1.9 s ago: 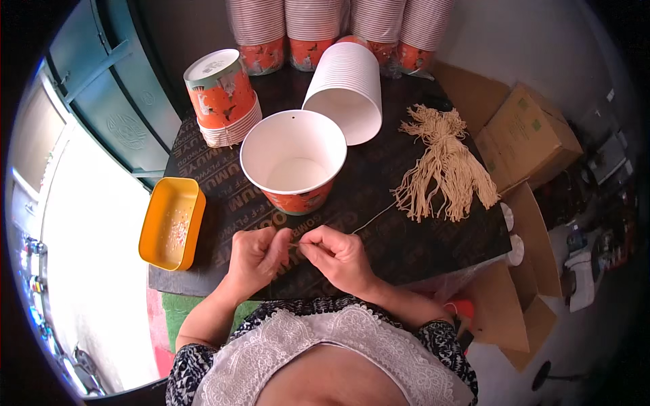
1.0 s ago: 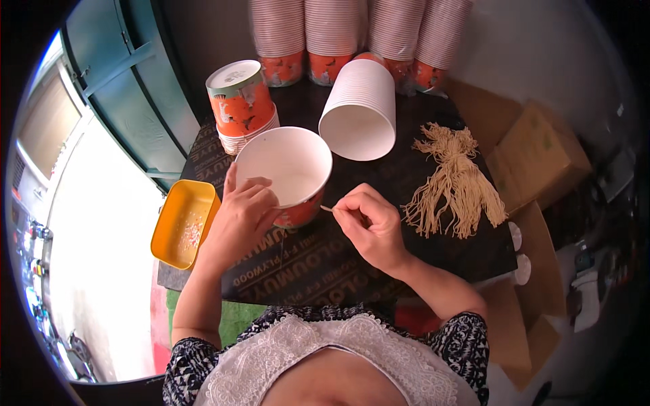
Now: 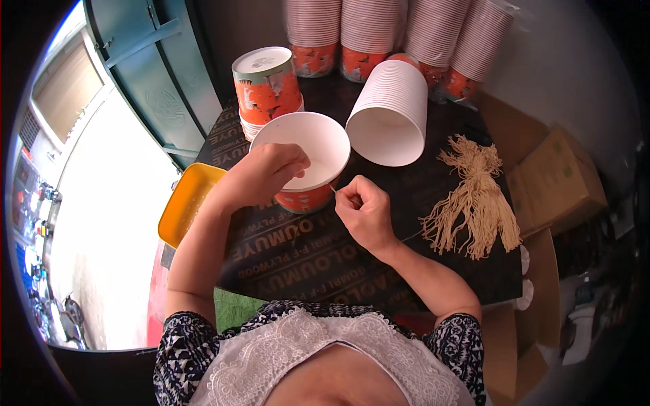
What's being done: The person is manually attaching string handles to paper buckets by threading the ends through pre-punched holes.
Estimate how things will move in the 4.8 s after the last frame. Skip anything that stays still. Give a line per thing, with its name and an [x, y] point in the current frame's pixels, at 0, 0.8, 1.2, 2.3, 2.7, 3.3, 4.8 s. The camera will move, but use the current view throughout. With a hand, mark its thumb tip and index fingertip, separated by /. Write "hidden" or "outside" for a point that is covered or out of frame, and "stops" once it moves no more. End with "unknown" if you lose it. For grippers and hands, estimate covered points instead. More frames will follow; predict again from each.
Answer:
single beige string: [333, 190] [332, 187] [408, 237] [415, 232] [411, 234] [411, 233] [332, 204]
left hand: [297, 166]/[302, 166] [315, 178]/[326, 172] [320, 180]/[324, 178] [317, 207]/[315, 205] [330, 202]/[324, 204] [325, 190]/[326, 199] [332, 204]/[331, 201]
right hand: [337, 198]/[348, 202] [333, 192]/[342, 197] [333, 187]/[340, 193] [341, 211]/[339, 204] [338, 212]/[338, 206] [342, 204]/[338, 197] [342, 221]/[324, 215]

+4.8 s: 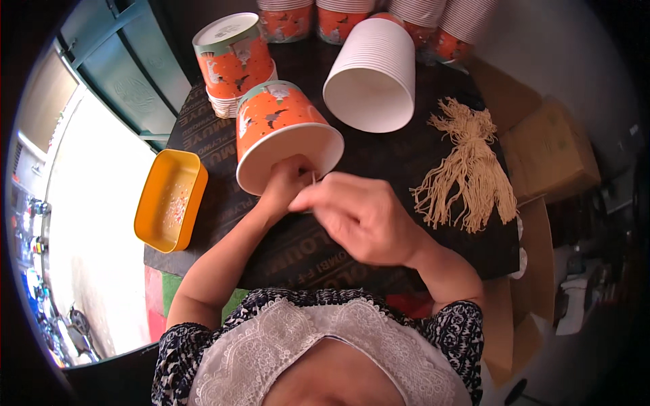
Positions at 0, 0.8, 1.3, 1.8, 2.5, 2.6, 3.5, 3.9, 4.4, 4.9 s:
orange patterned paper bucket: [284, 133] [275, 134] [275, 134] [264, 131] [272, 127] [274, 125] [271, 127] [271, 125] [268, 129] [266, 131]
single beige string: [314, 180] [301, 263] [293, 250] [301, 218] [300, 244] [300, 245] [299, 241] [299, 238] [305, 232] [305, 233]
left hand: [315, 176]/[314, 174] [310, 165]/[307, 168] [311, 166]/[308, 169] [305, 157]/[303, 161] [307, 163]/[306, 163] [306, 163]/[306, 163] [306, 167]/[306, 165] [307, 166]/[303, 164] stops
right hand: [323, 204]/[301, 199] outside/[303, 394] [313, 395]/[317, 384] [303, 279]/[314, 262] [323, 152]/[314, 142] [323, 152]/[315, 143] [315, 159]/[312, 154] [316, 158]/[314, 156] [317, 163]/[315, 161] [310, 175]/[316, 170]

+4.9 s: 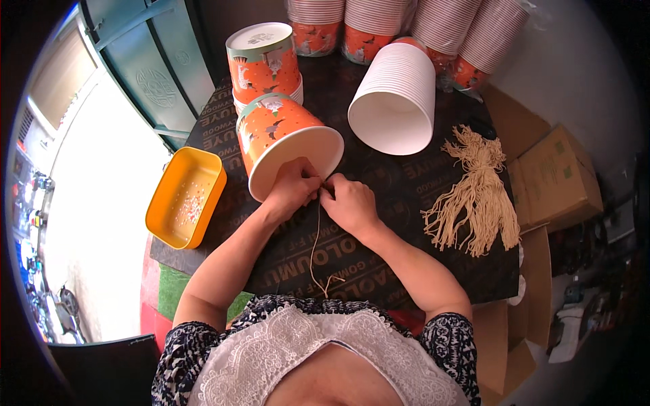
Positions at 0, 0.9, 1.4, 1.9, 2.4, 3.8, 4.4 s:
left hand: [320, 180]/[316, 181] [316, 182]/[315, 179] [317, 185]/[317, 181] [318, 188]/[320, 181] [318, 178]/[323, 167] [314, 180]/[316, 176] [309, 173]/[308, 170]
right hand: [325, 189]/[331, 186] [322, 197]/[320, 204] [339, 175]/[343, 175] [336, 172]/[331, 166] [338, 174]/[333, 168] [333, 181]/[334, 177] [338, 190]/[333, 184]

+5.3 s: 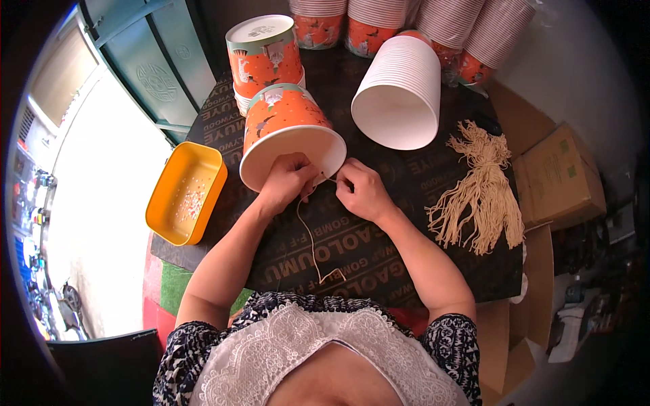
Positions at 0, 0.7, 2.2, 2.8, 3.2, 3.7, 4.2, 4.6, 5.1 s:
orange patterned paper bucket: [289, 135] [292, 132] [295, 130] [299, 128] [298, 129] [297, 130] [280, 129] [257, 133] [291, 134]
single beige string: [310, 235] [310, 236] [357, 202] [347, 224] [353, 217] [355, 215] [357, 215] [359, 215] [352, 228]
left hand: [317, 168]/[316, 175] [318, 190]/[316, 192] [322, 172]/[321, 186] [322, 167]/[321, 190] [312, 157]/[313, 187] [300, 183]/[297, 176] [294, 178]/[291, 170] [296, 174]/[291, 170] [293, 179]/[288, 181]
right hand: [340, 181]/[343, 178] [344, 181]/[342, 171] [381, 158]/[383, 161] [333, 177]/[336, 178] [343, 169]/[345, 174] [355, 158]/[354, 163] [351, 157]/[351, 162] [350, 158]/[351, 164] [344, 177]/[350, 183]

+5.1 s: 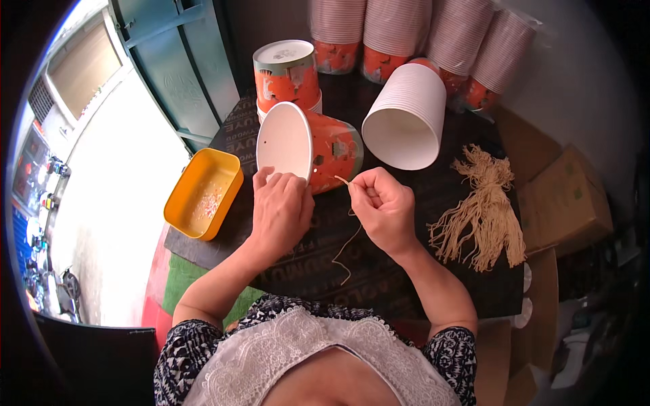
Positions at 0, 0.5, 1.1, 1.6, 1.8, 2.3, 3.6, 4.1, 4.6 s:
orange patterned paper bucket: [307, 148] [311, 156] [312, 157] [314, 157] [300, 159] [305, 161] [304, 159] [308, 156] [313, 152]
single beige string: [355, 233] [349, 239] [348, 239] [350, 238] [349, 239] [353, 237] [357, 239] [358, 237] [369, 238]
left hand: [306, 188]/[301, 189] [314, 202]/[310, 202] [316, 206]/[313, 205] [322, 210]/[322, 206] [323, 211]/[327, 198] [325, 208]/[325, 201] [335, 184]/[333, 189] stops
right hand: [350, 188]/[355, 192] [344, 199]/[352, 200] [342, 200]/[350, 202] [342, 194]/[349, 197] [341, 190]/[345, 192] [345, 187]/[345, 202] [342, 186]/[346, 190] [344, 184]/[349, 190] [346, 192]/[343, 196]

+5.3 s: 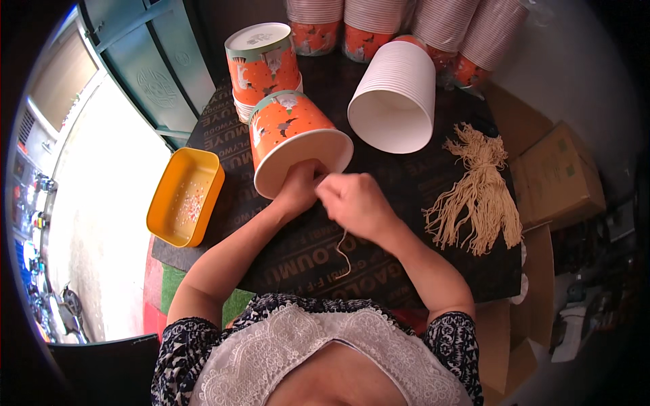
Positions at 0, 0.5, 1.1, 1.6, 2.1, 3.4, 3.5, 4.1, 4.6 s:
single beige string: [342, 242] [327, 220] [325, 220] [324, 219] [323, 219] [282, 237] [290, 225] stops
right hand: [319, 192]/[328, 198] [342, 171]/[336, 161] [333, 175]/[331, 167] [333, 175]/[333, 172] [332, 179]/[332, 177] [299, 221]/[315, 229] [323, 185]/[330, 190] [331, 182]/[332, 178] [327, 190]/[329, 190]

